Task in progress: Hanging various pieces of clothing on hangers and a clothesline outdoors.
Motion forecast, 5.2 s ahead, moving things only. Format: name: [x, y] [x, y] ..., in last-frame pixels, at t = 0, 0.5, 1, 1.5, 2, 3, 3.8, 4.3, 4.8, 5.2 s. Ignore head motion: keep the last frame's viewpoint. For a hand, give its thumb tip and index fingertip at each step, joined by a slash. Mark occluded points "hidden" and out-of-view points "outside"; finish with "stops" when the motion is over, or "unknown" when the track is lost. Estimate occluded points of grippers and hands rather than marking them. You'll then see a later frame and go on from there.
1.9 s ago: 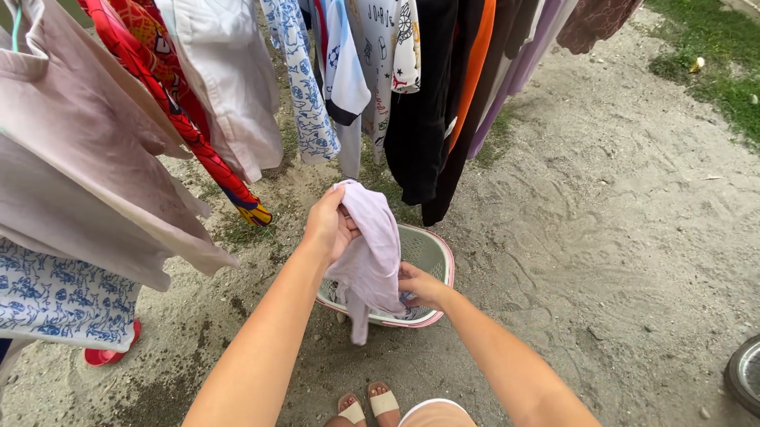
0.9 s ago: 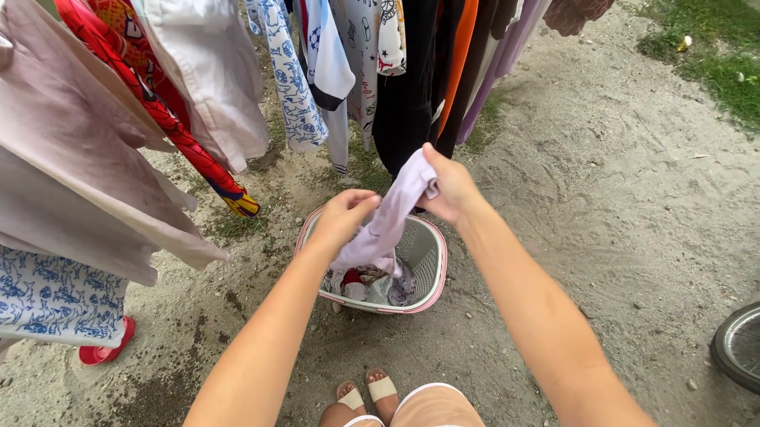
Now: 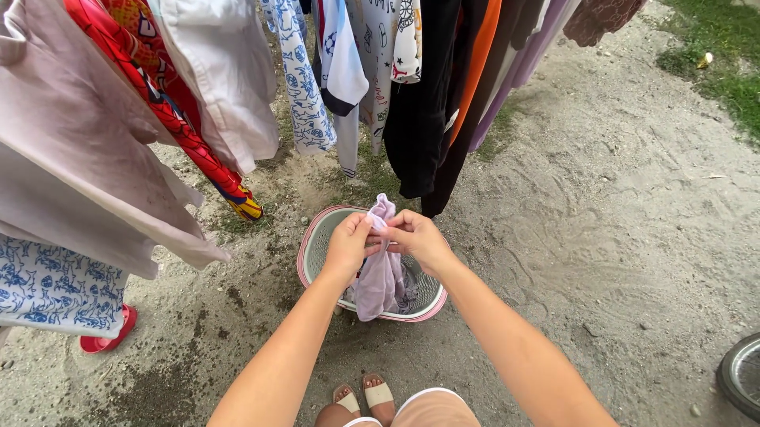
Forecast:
lilac T-shirt: [379, 263] [385, 254] [383, 245] [379, 258] [380, 248] [379, 254] [374, 253] [362, 255] [367, 252] [358, 247]
left hand: [368, 218]/[376, 225] [331, 257]/[328, 242] [322, 245]/[330, 247] [285, 259]/[286, 257] [328, 229]/[342, 231] [319, 238]/[328, 238] [294, 243]/[297, 227] [282, 209]/[298, 209] [319, 278]/[317, 268] [304, 227]/[316, 223]
right hand: [384, 230]/[388, 227] [438, 206]/[441, 199] [449, 204]/[433, 203] [466, 240]/[461, 208] [437, 215]/[422, 211] [450, 225]/[432, 217] [457, 232]/[450, 223] [414, 257]/[417, 230] [430, 188]/[408, 195] [403, 234]/[405, 217]

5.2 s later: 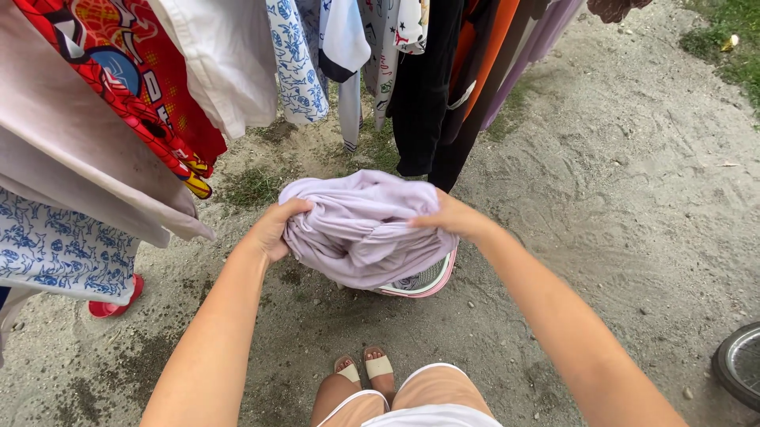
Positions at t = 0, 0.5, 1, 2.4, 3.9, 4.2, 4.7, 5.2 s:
lilac T-shirt: [366, 228] [371, 239] [388, 235] [390, 233] [402, 217] [382, 224] [375, 220] [348, 235]
left hand: [311, 205]/[322, 201] [328, 215]/[333, 200] [368, 213]/[363, 216] [350, 201]/[354, 201] [372, 239]/[380, 248] [339, 212]/[346, 208] [319, 172]/[324, 153] [331, 174]/[313, 145]
right hand: [413, 215]/[415, 197] [442, 228]/[424, 212] [405, 194]/[380, 195] [405, 184]/[378, 184] [413, 145]/[389, 157] [416, 153]/[396, 162] [422, 195]/[436, 202] [371, 214]/[363, 207]

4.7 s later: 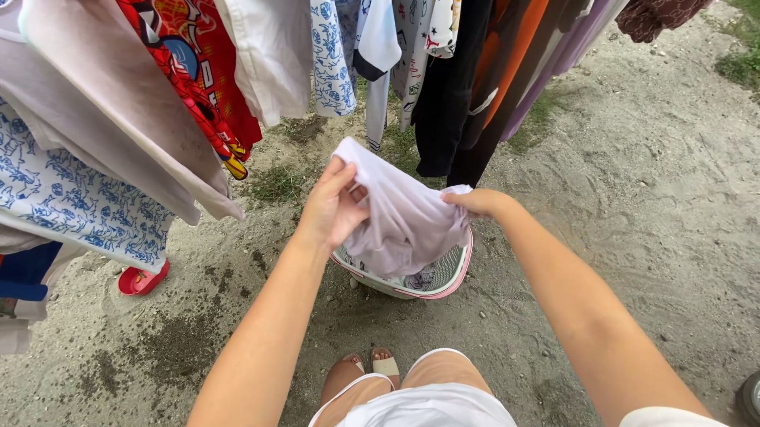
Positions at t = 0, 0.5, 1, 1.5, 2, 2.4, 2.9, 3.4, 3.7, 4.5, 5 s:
lilac T-shirt: [398, 216] [372, 227] [399, 193] [407, 204] [400, 212] [376, 218] [382, 229] [358, 230] [307, 247] [88, 404] outside
left hand: [353, 164]/[358, 147] [362, 168]/[347, 141] [389, 189]/[374, 167] [368, 233]/[378, 218] [371, 214]/[373, 200] [368, 192]/[377, 163] [373, 228]/[378, 207] [342, 202]/[349, 183] [276, 216]/[289, 183] outside/[4, 346] outside
right hand: [444, 197]/[456, 206] [395, 210]/[388, 203] [416, 91]/[416, 111] [454, 101]/[454, 120] [458, 123]/[456, 137] [397, 207]/[395, 201] [413, 170]/[417, 166] [382, 181]/[372, 184] [303, 227]/[297, 225] [77, 353]/[75, 365] [158, 371]/[184, 367]

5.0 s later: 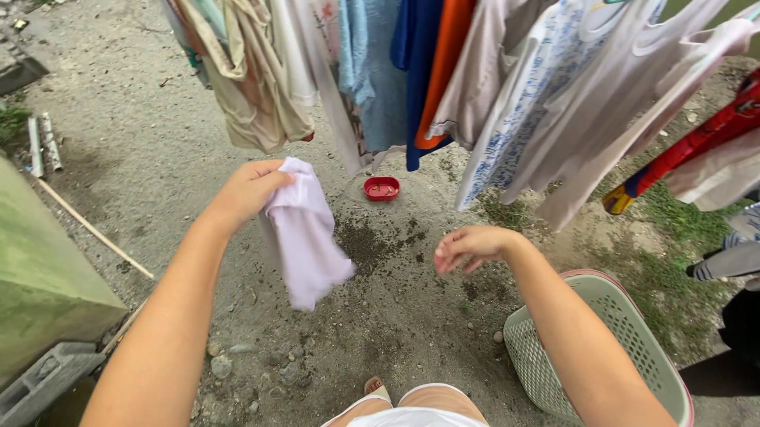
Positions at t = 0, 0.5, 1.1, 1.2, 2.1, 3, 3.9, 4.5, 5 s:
lilac T-shirt: [304, 232] [304, 270] [315, 273] [312, 264] [306, 229] [269, 191] [174, 138] [113, 90] [102, 79]
left hand: [290, 176]/[302, 173] [277, 218]/[294, 219] [247, 274]/[277, 264] [239, 272]/[273, 262] [237, 232]/[216, 235] [166, 196]/[165, 185] [131, 47]/[138, 62] outside/[43, 6] outside/[37, 3]
right hand: [436, 253]/[438, 265] [307, 195]/[299, 213] [350, 212]/[361, 203] [355, 202]/[366, 193] [329, 129]/[331, 121] [300, 114]/[305, 114] [197, 26]/[199, 25] outside outside

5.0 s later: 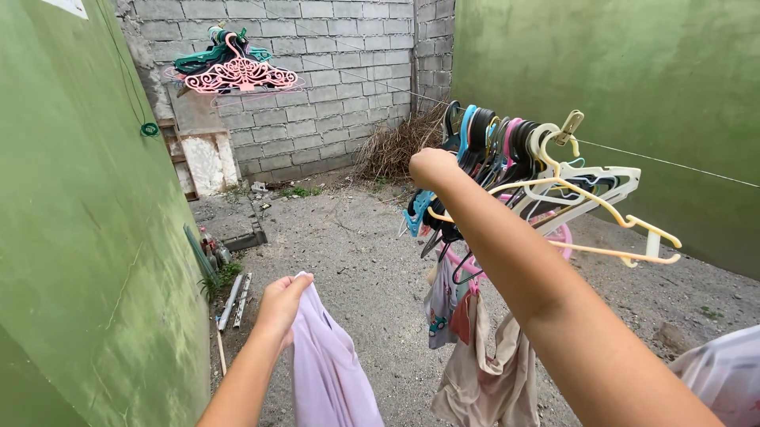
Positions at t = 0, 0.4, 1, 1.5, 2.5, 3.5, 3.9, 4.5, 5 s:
lilac T-shirt: [329, 362] [307, 361] [309, 357] [311, 359] [308, 358] [309, 362] [318, 389] outside outside
black plastic hanger: [449, 148] [457, 147] [456, 149] [453, 163] [455, 168] [380, 145] [302, 264] [328, 341] [355, 326]
left hand: [309, 276]/[311, 285] [300, 283]/[299, 293] [294, 282]/[296, 291] [299, 285]/[301, 293] [298, 288]/[299, 296] [302, 295]/[301, 296] [299, 316]/[297, 307] [300, 345]/[306, 338] [298, 353]/[308, 338]
right hand: [426, 179]/[423, 177] [429, 184]/[422, 182] [429, 167]/[421, 164] [442, 164]/[436, 166] [433, 174]/[440, 162] [345, 182]/[332, 173] [301, 244]/[296, 229] [335, 315]/[332, 313] [352, 330]/[347, 317]

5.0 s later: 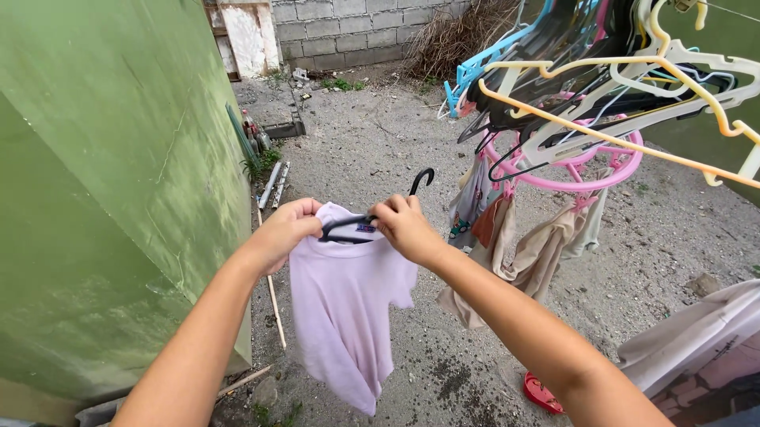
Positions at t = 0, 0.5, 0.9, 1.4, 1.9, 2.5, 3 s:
lilac T-shirt: [347, 302] [368, 305] [370, 307] [382, 326] [400, 311] [393, 313] [399, 321]
black plastic hanger: [378, 221] [400, 229] [400, 230] [394, 242] [410, 234] [418, 237] [421, 242]
left hand: [319, 231]/[331, 221] [337, 251]/[332, 241] [347, 260]/[334, 248] [336, 267]/[318, 258] [332, 274]/[339, 258] [331, 275]/[334, 258] [350, 275]/[355, 262]
right hand: [374, 223]/[372, 211] [374, 246]/[361, 239] [368, 250]/[366, 234] [403, 258]/[414, 238] [442, 233]/[467, 231] [449, 240]/[478, 237] [448, 246]/[475, 241]

